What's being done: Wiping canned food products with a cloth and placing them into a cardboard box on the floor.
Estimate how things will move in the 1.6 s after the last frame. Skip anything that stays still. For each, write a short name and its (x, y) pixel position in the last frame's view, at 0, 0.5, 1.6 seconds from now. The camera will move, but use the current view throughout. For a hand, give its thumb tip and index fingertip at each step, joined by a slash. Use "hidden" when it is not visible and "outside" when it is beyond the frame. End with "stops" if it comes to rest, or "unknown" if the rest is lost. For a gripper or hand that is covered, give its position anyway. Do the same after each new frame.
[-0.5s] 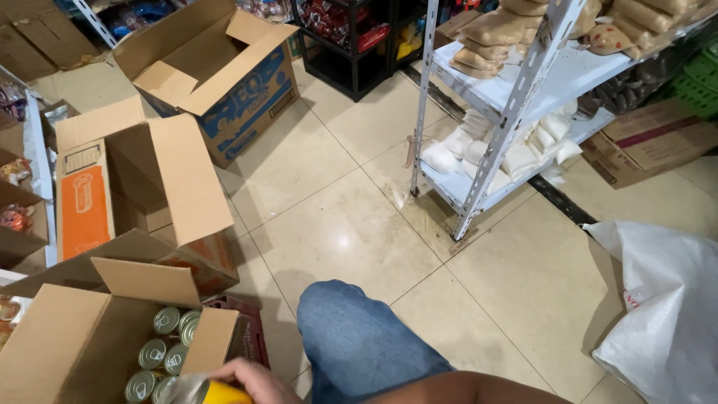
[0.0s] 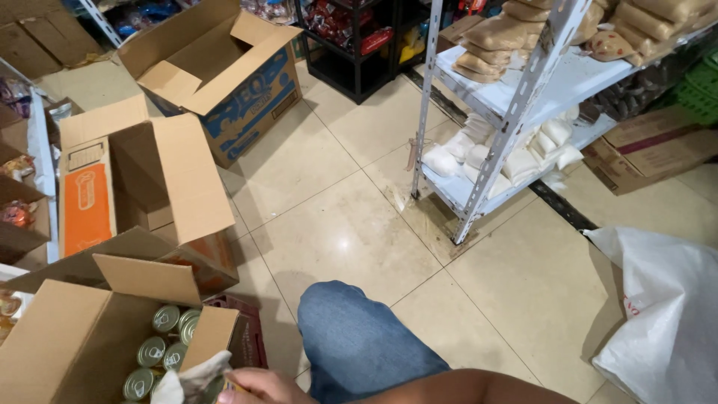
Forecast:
yellow food can: (215, 393) hidden outside
right hand: (230, 389)/(216, 393) outside outside

